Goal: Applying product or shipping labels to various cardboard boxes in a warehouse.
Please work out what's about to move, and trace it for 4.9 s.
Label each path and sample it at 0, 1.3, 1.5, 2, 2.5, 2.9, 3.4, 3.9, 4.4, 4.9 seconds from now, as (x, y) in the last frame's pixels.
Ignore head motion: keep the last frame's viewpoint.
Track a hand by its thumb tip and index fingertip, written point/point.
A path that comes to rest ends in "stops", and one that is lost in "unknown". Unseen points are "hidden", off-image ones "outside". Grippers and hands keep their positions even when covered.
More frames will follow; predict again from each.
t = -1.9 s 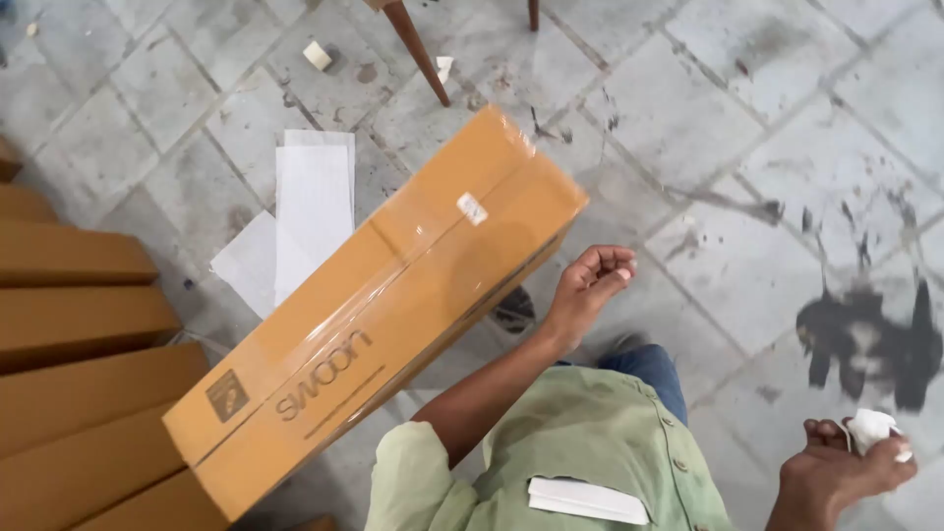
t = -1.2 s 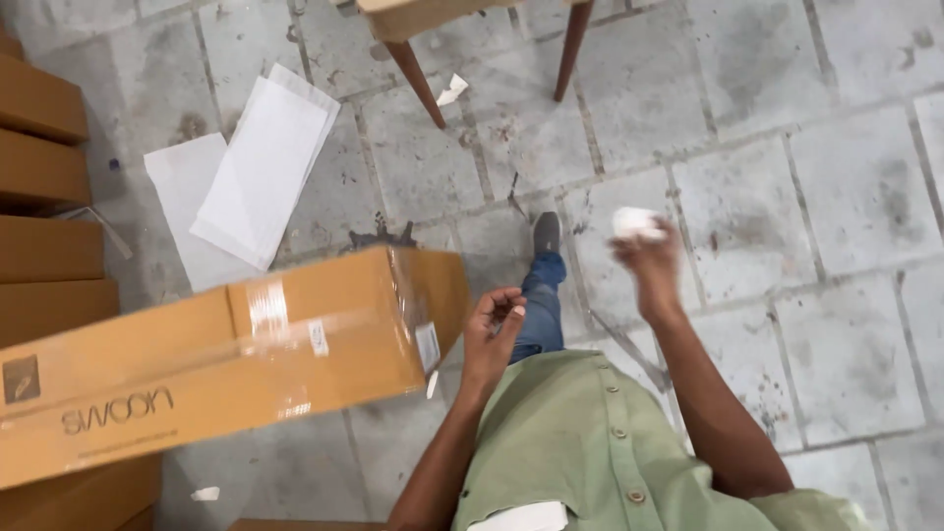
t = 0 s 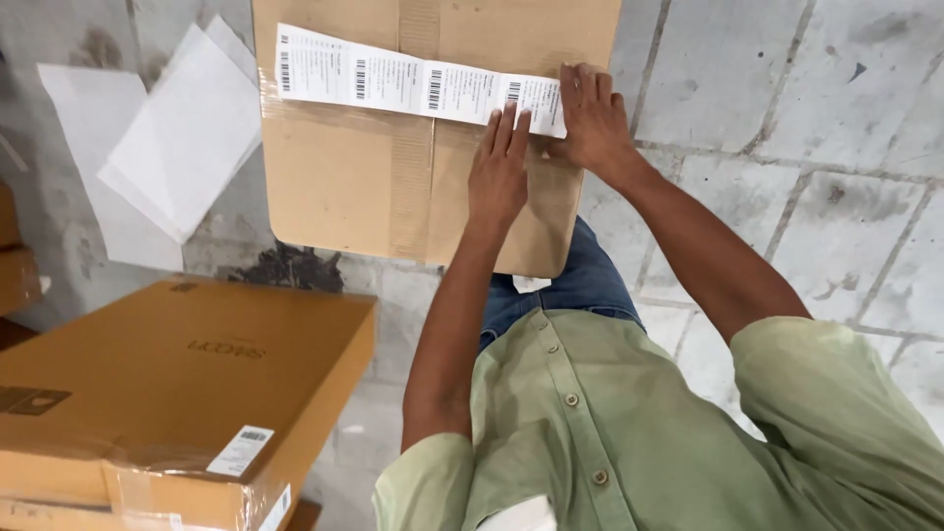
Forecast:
stack of barcode label strips: (423, 86) (434, 109) (435, 107) (435, 109) (434, 111) (432, 112) (431, 106) (430, 107) (434, 106) (439, 106)
left hand: (516, 159)/(523, 111) (477, 115)/(480, 115) (485, 113)/(491, 111) (520, 144)/(505, 108) (499, 129)/(495, 109) (500, 134)/(497, 114) (505, 136)/(499, 108) (503, 140)/(500, 107) (487, 115)/(455, 87) (505, 161)/(531, 142)
right hand: (550, 157)/(569, 68) (564, 166)/(576, 97) (564, 164)/(575, 97) (524, 177)/(534, 87) (564, 168)/(574, 100) (541, 175)/(553, 103) (503, 175)/(531, 81) (498, 163)/(513, 87) (536, 134)/(575, 72) (555, 123)/(547, 113)

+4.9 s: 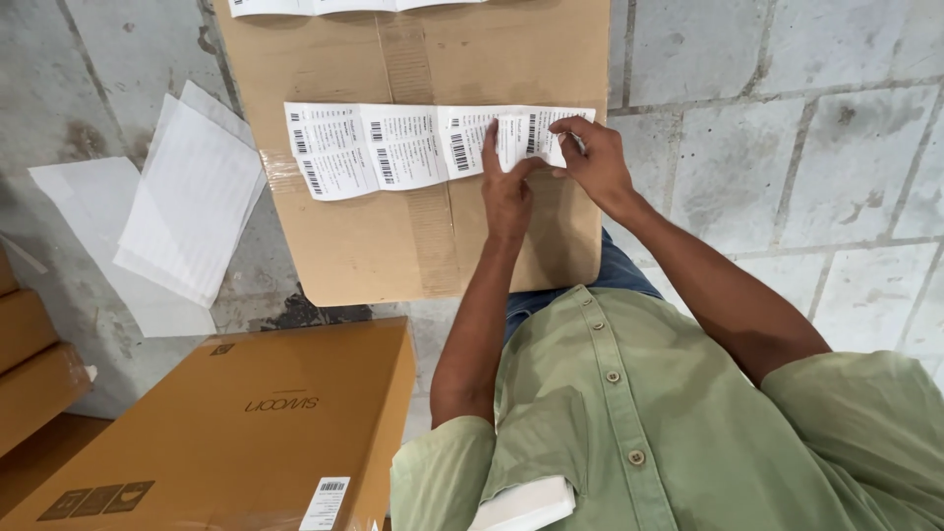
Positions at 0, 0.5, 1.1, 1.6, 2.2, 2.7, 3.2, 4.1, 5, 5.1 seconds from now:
left hand: (516, 180)/(539, 159) (551, 168)/(542, 134) (534, 154)/(528, 131) (534, 155)/(527, 125) (525, 160)/(527, 134) (508, 140)/(509, 136) (521, 157)/(515, 146) (522, 167)/(515, 139) stops
right hand: (562, 137)/(551, 128) (557, 176)/(585, 80) (574, 159)/(581, 102) (576, 154)/(597, 102) (539, 170)/(555, 93) (556, 159)/(560, 100) (520, 172)/(519, 111) (519, 176)/(519, 102) (521, 165)/(528, 98) (522, 163)/(528, 104)

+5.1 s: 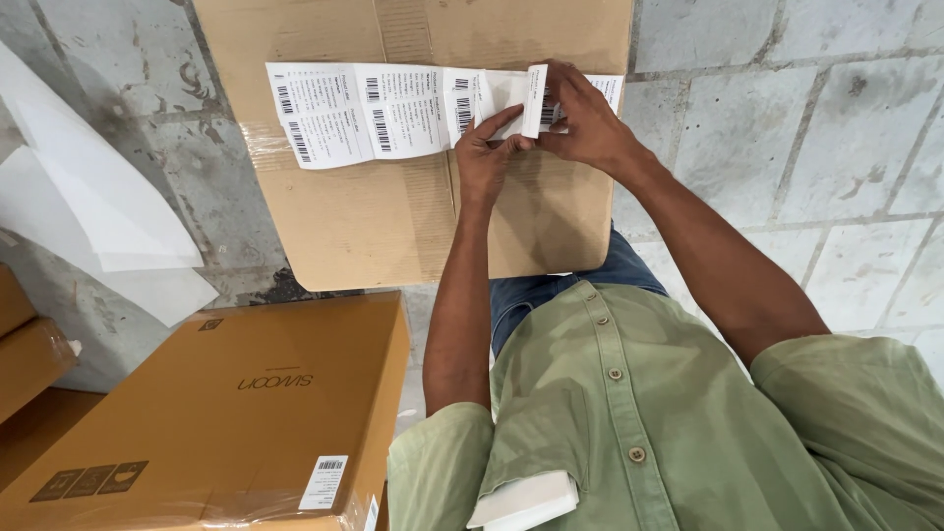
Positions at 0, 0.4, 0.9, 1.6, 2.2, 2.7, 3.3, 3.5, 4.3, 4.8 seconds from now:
stack of barcode label strips: (443, 111) (441, 112) (446, 107) (445, 108) (448, 110) (454, 111) (459, 109) (462, 109) (459, 109) (451, 114)
left hand: (534, 137)/(519, 106) (514, 121)/(514, 114) (521, 135)/(524, 117) (522, 134)/(530, 94) (518, 149)/(541, 113) (557, 147)/(541, 125) (549, 138)/(546, 128) (553, 137)/(548, 128) (551, 137)/(547, 125) (556, 142)/(549, 128)
right hand: (531, 139)/(540, 73) (536, 120)/(558, 49) (535, 100)/(543, 109) (568, 101)/(576, 88) (549, 133)/(569, 69) (560, 149)/(553, 106) (556, 165)/(553, 85) (553, 169)/(558, 86) (558, 164)/(558, 85) (551, 131)/(551, 89)

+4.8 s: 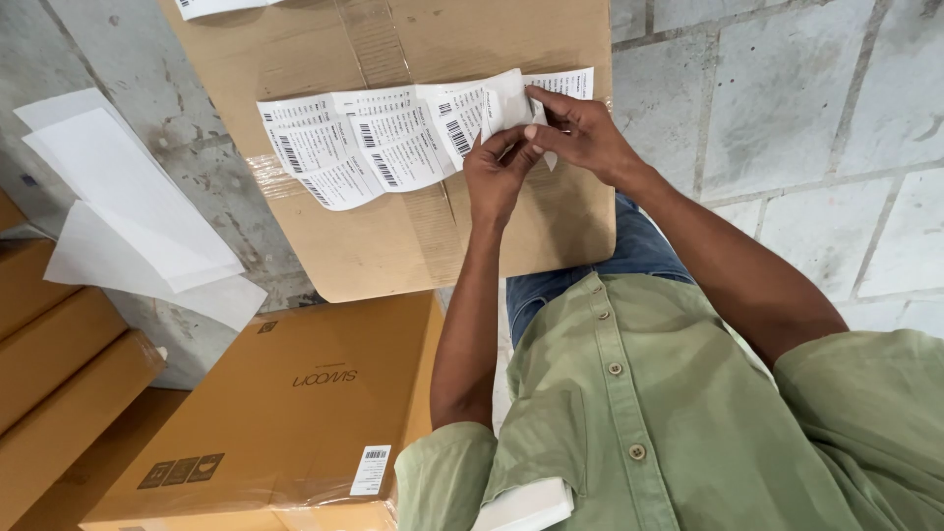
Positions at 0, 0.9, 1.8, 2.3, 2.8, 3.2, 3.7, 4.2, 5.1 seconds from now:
left hand: (540, 143)/(532, 128) (529, 136)/(529, 127) (528, 128)/(532, 126) (527, 131)/(535, 128) (531, 123)/(540, 124) (518, 140)/(533, 108) (539, 135)/(541, 110) (524, 118)/(536, 101) (509, 124)/(496, 114)
right hand: (531, 135)/(529, 90) (535, 141)/(528, 94) (537, 138)/(531, 92) (538, 138)/(533, 91) (536, 143)/(534, 87) (563, 120)/(588, 55) (562, 132)/(556, 83) (550, 123)/(594, 34) (590, 84)/(592, 64)

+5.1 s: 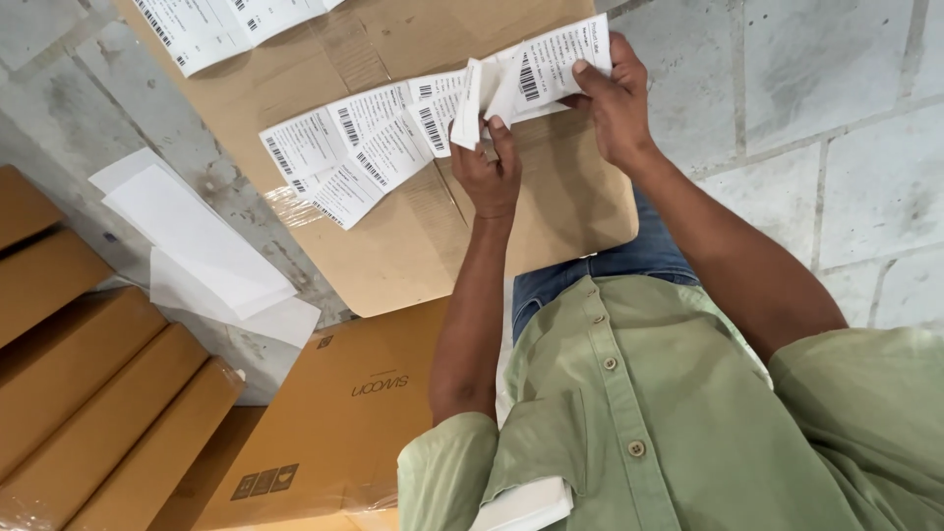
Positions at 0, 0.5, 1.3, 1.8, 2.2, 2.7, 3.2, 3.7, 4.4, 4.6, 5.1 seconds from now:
single barcode label strip: (509, 81) (521, 66) (798, 62) outside outside outside outside (683, 370) outside outside outside
stack of barcode label strips: (416, 125) (429, 128) (424, 110) (423, 120) (416, 105) (418, 133) (427, 129) (427, 129) hidden hidden hidden
left hand: (497, 119)/(483, 112) (544, 168)/(529, 148) (550, 165)/(560, 129) (496, 176)/(502, 117) (459, 146)/(434, 51) (442, 167)/(446, 80) (561, 203)/(513, 118) (717, 378)/(696, 346) outside outside outside
right hand: (577, 61)/(577, 39) (635, 19)/(619, 33) outside outside outside outside outside (725, 342)/(712, 350) outside outside outside

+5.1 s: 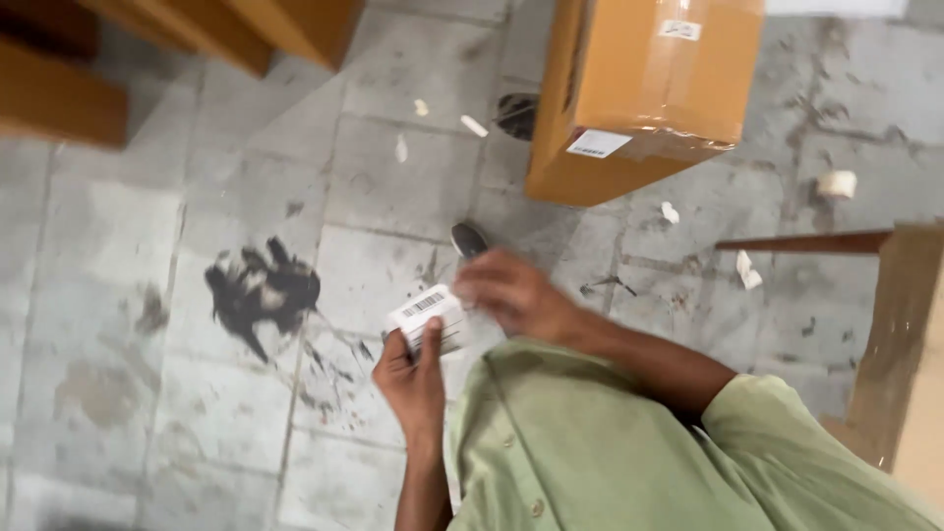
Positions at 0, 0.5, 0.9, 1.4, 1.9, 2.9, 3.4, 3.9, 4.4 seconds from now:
single barcode label strip: (428, 317) (276, 189) (230, 169) (254, 162) (271, 166) (305, 154) (288, 142) (276, 162) (274, 169)
small white handwritten sticker: (680, 30) (680, 30) (662, 40) (663, 40) (658, 27) hidden hidden hidden hidden
left hand: (432, 327)/(429, 335) (277, 196)/(278, 200) (231, 178)/(232, 188) (252, 172)/(257, 182) (272, 173)/(275, 183) (303, 163)/(304, 171) (283, 152)/(282, 163) (269, 165)/(269, 172) (269, 176)/(271, 183)
right hand: (486, 294)/(476, 282) (684, 67)/(698, 50) (694, 67)/(697, 51) (696, 66)/(693, 54) (684, 54)/(693, 43) (531, 273)/(539, 269) (506, 342)/(505, 344) (492, 358)/(494, 358) (489, 345)/(476, 355)

